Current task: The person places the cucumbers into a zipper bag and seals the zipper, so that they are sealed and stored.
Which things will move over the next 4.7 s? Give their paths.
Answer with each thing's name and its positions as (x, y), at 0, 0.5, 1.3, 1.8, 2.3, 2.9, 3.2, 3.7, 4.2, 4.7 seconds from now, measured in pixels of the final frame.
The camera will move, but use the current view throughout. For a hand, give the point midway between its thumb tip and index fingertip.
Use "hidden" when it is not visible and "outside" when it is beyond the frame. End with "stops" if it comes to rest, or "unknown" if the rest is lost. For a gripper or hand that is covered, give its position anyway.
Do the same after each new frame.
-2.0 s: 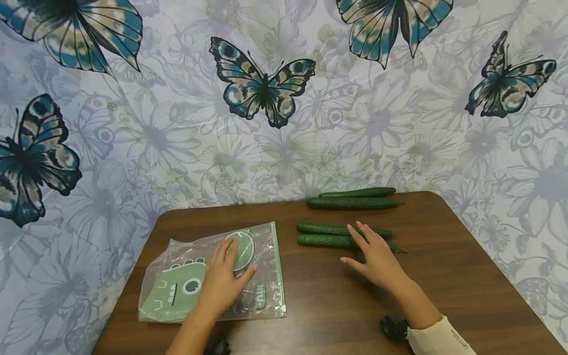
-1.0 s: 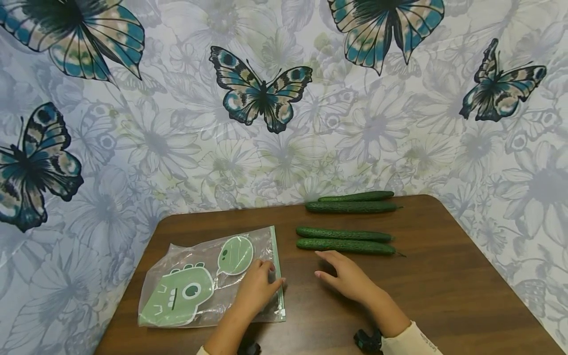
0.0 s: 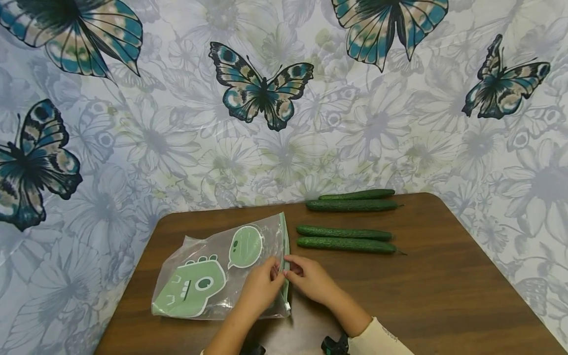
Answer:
clear zipper bag with green dinosaur print: (224, 273) (229, 259) (221, 257) stops
green cucumber: (347, 244) (347, 244) (347, 244) (347, 244) (347, 244) (347, 244) (346, 244) (346, 251) (344, 252) (339, 253)
left hand: (274, 272) (248, 251) (246, 249) (246, 248) (245, 246) (245, 245) (246, 245) stops
right hand: (276, 265) (280, 264) (287, 259) (315, 248) (342, 241) (368, 240) (370, 242) (365, 250) (363, 251) (359, 251)

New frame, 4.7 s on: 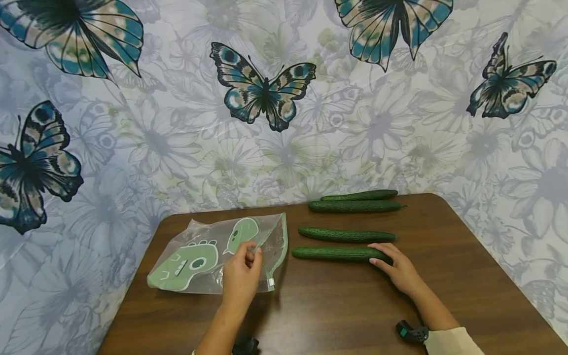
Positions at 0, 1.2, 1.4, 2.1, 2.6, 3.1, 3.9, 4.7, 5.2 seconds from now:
clear zipper bag with green dinosaur print: (222, 256) (224, 257) (226, 257) (229, 258) (232, 260) (233, 263) stops
green cucumber: (342, 254) (317, 253) (313, 256) (292, 256) (278, 255) (265, 257) (249, 263) (247, 267) (245, 272)
left hand: (252, 248) (256, 250) (258, 250) (264, 253) (269, 254) (274, 257) stops
right hand: (362, 252) (340, 254) (335, 255) (313, 254) (298, 252) (284, 251) (271, 257) (269, 267) (275, 254)

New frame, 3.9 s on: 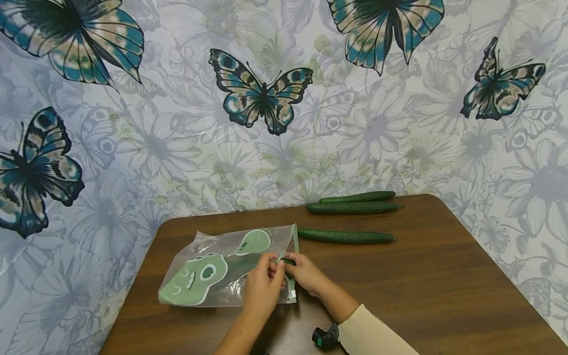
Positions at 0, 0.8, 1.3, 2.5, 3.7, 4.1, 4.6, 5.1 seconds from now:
right hand: (271, 259) (269, 269) (274, 256) (315, 234) (362, 227) (364, 231) (361, 235) (362, 239)

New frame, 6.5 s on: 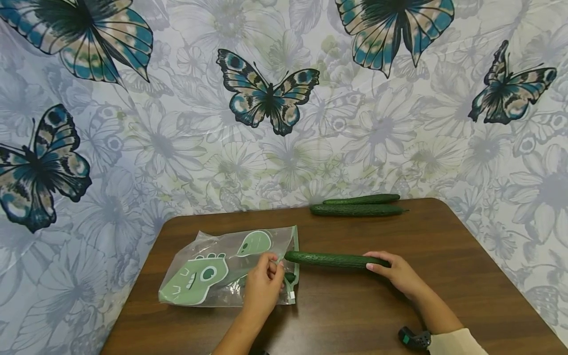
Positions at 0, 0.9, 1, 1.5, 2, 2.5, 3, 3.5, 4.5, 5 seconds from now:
green cucumber: (337, 260) (310, 262) (306, 262) (289, 263) (272, 263) (259, 263) (261, 262) (255, 263) (248, 265) (247, 266)
right hand: (358, 259) (330, 259) (327, 259) (309, 259) (292, 257) (277, 258) (286, 258) (279, 258) (274, 264) (278, 252)

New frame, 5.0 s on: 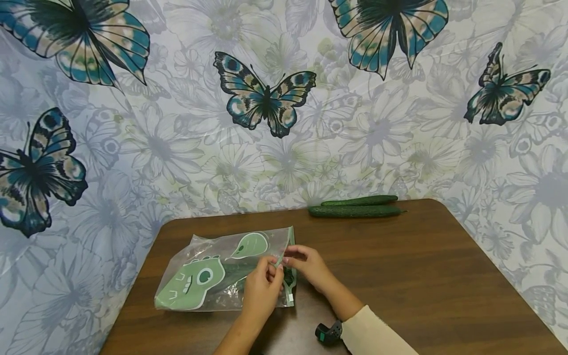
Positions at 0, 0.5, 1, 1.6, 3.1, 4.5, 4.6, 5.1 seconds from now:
thick dark green cucumber: (355, 211) (355, 211) (355, 211) (355, 211) (354, 212) (356, 218) (355, 218) (356, 224)
right hand: (276, 254) (287, 244) (318, 234) (343, 222) (371, 209) (373, 224) (373, 225) (372, 234)

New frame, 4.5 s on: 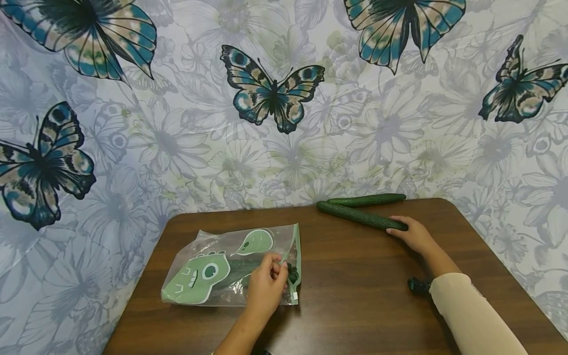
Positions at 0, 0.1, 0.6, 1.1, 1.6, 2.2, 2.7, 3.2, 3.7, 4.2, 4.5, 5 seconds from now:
thick dark green cucumber: (363, 217) (362, 217) (363, 223) (363, 238) (363, 246) (352, 255) (340, 259) (326, 259) (312, 257) (298, 256) (290, 255) (279, 256)
right hand: (380, 223) (380, 224) (379, 233) (381, 246) (384, 256) (376, 261) (362, 262) (348, 260) (334, 256) (320, 254) (313, 252) (302, 252)

